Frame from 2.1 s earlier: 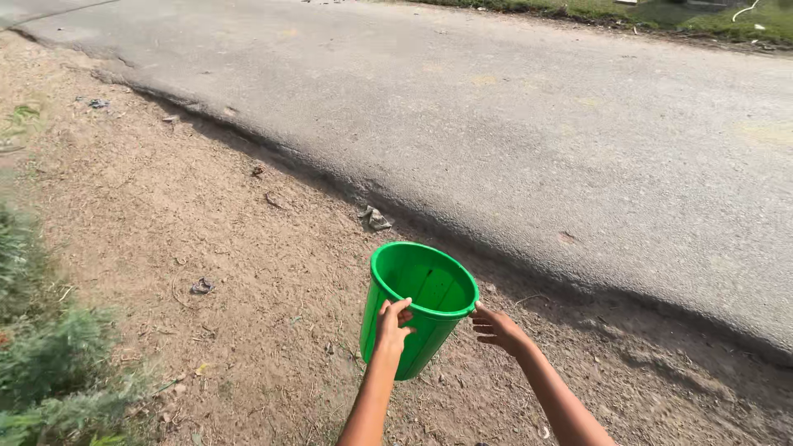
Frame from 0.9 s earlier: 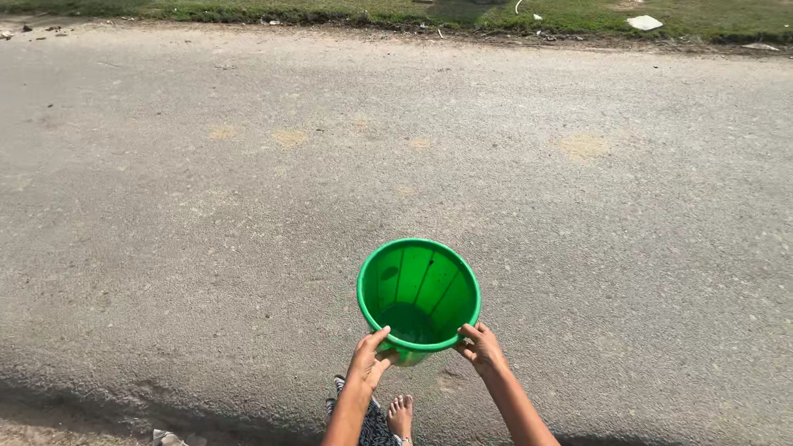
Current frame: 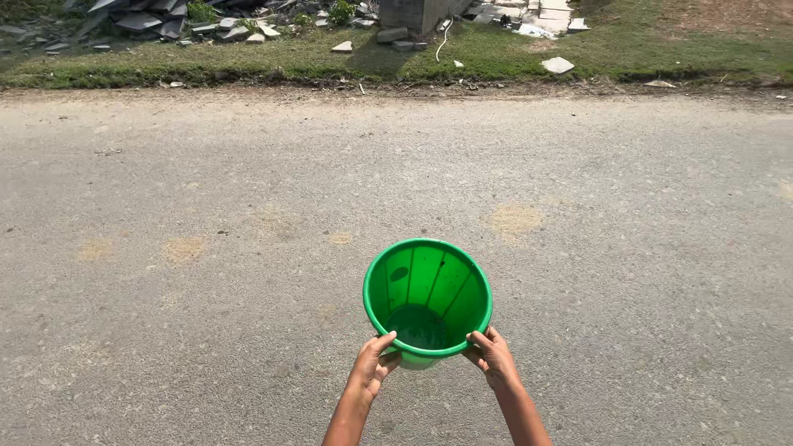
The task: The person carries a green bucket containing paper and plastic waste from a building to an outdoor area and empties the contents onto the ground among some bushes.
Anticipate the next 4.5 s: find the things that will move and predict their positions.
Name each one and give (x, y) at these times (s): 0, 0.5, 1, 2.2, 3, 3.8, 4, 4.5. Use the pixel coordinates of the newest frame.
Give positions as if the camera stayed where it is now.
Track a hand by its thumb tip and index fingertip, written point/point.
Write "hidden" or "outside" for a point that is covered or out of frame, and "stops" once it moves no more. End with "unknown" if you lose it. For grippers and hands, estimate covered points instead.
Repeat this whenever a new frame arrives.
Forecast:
green plastic bucket: (426, 301) (474, 226) (531, 155) (577, 58) (598, 27) (578, 7) (584, 3) outside
left hand: (392, 336)/(394, 337) (446, 250)/(445, 254) (506, 167)/(505, 172) (562, 64)/(559, 70) (588, 26)/(584, 30) (570, 9)/(567, 13) (575, 3)/(573, 8) outside
right hand: (472, 337)/(473, 334) (514, 259)/(512, 257) (563, 181)/(563, 183) (600, 73)/(599, 75) (618, 36)/(616, 40) (595, 13)/(594, 15) (599, 10)/(599, 12) outside

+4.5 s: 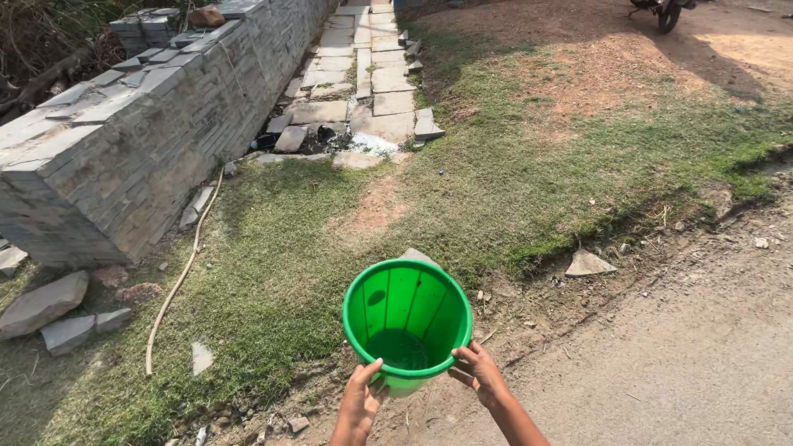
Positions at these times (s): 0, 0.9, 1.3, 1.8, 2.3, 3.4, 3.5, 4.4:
green plastic bucket: (406, 325) (411, 163) (427, 99) (456, 69) (504, 53) (524, 15) (524, 14) outside
left hand: (377, 364)/(375, 361) (389, 169)/(392, 174) (411, 104)/(412, 111) (442, 73)/(443, 78) (491, 53)/(492, 59) (512, 13)/(513, 20) (512, 12)/(513, 18) outside
right hand: (456, 351)/(455, 346) (438, 174)/(438, 176) (449, 115)/(450, 117) (476, 81)/(476, 84) (521, 63)/(523, 66) (540, 20)/(539, 26) (540, 19)/(538, 24) outside

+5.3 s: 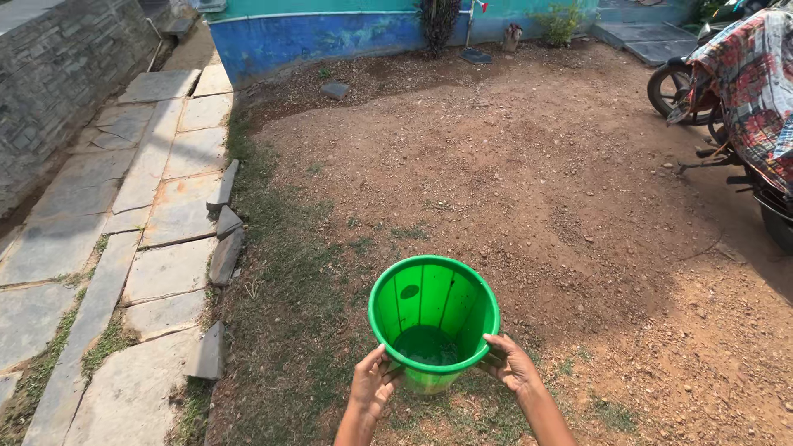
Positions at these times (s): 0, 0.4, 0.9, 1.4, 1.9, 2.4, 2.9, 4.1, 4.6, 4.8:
green plastic bucket: (432, 321) (425, 210) (401, 128) (409, 91) (414, 52) (416, 26) (431, 17) outside outside outside
left hand: (380, 344)/(389, 353) (383, 233)/(393, 237) (370, 138)/(377, 145) (384, 95)/(387, 101) (391, 51)/(396, 57) (395, 24)/(399, 31) (412, 12)/(415, 22) outside outside outside
right hand: (488, 333)/(487, 328) (471, 227)/(469, 227) (438, 139)/(438, 141) (440, 101)/(441, 105) (441, 64)/(443, 67) (438, 37)/(439, 41) (448, 23)/(449, 30) outside outside outside

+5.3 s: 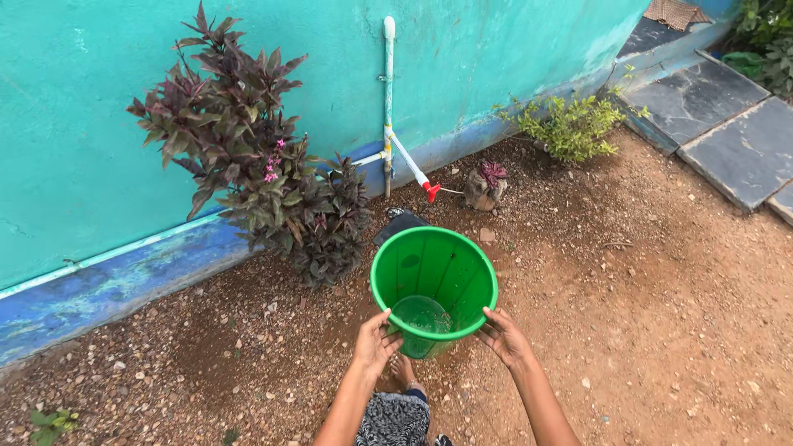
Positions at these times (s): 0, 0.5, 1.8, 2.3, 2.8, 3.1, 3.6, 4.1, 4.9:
green plastic bucket: (434, 289) (419, 246) (428, 238) (426, 242) (411, 252) (410, 255) (416, 253) (456, 231) (442, 202)
left hand: (384, 310)/(392, 316) (396, 266)/(396, 274) (419, 256)/(415, 259) (418, 259)/(415, 260) (409, 269)/(403, 269) (406, 273)/(400, 276) (414, 271)/(409, 273) (456, 250)/(454, 254) (453, 220)/(450, 224)
right hand: (489, 308)/(487, 309) (455, 256)/(458, 263) (438, 204)/(446, 201) (434, 200)/(448, 207) (439, 201)/(439, 213) (443, 206)/(433, 209) (440, 199)/(428, 208) (501, 241)/(488, 228) (469, 206)/(465, 199)

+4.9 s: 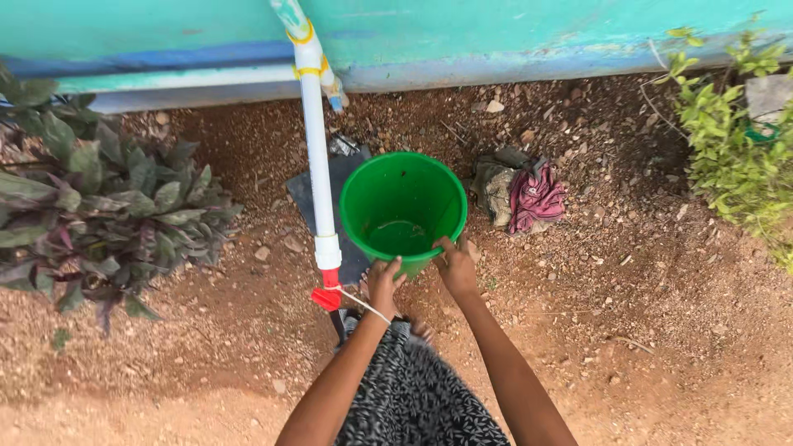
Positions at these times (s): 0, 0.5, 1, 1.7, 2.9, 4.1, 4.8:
green plastic bucket: (403, 211) (432, 160) (443, 139) (446, 144) (483, 149) (714, 154) (691, 159)
crumpled silver foil wrapper: (343, 146) (343, 146) (343, 146) (343, 136) (440, 167) stops
left hand: (398, 258)/(394, 254) (367, 189)/(361, 192) (371, 164)/(359, 148) (335, 145)/(338, 141) (434, 164)/(417, 141) (665, 189)/(660, 192) (667, 185)/(653, 182)
right hand: (435, 257)/(438, 243) (469, 203)/(468, 187) (478, 162)/(483, 148) (482, 174)/(489, 158) (507, 228)/(516, 217) (764, 248)/(756, 233) (741, 159)/(725, 138)

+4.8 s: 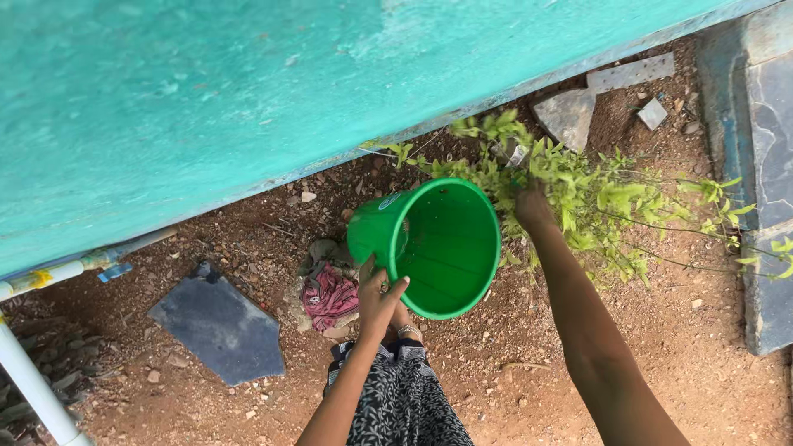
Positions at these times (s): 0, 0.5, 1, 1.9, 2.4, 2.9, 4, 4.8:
green plastic bucket: (428, 247) (440, 241) (449, 238) (464, 254) (783, 139) (723, 129) (694, 143) (694, 143)
green plastic strip: (519, 182) (523, 189) (545, 221) (690, 131) (690, 131) (690, 131) (690, 131) hidden
left hand: (407, 281)/(399, 277) (419, 274)/(413, 272) (429, 272)/(423, 274) (424, 307)/(419, 299) (731, 201)/(708, 190) (670, 129)/(646, 132) (588, 195)/(550, 208) (570, 207)/(541, 175)
right hand: (522, 201)/(505, 183) (538, 198)/(531, 190) (578, 232)/(575, 219) (591, 167)/(605, 138) (747, 185)/(703, 173) (767, 184)/(772, 175) (590, 187)/(586, 186) (548, 184)/(546, 169)

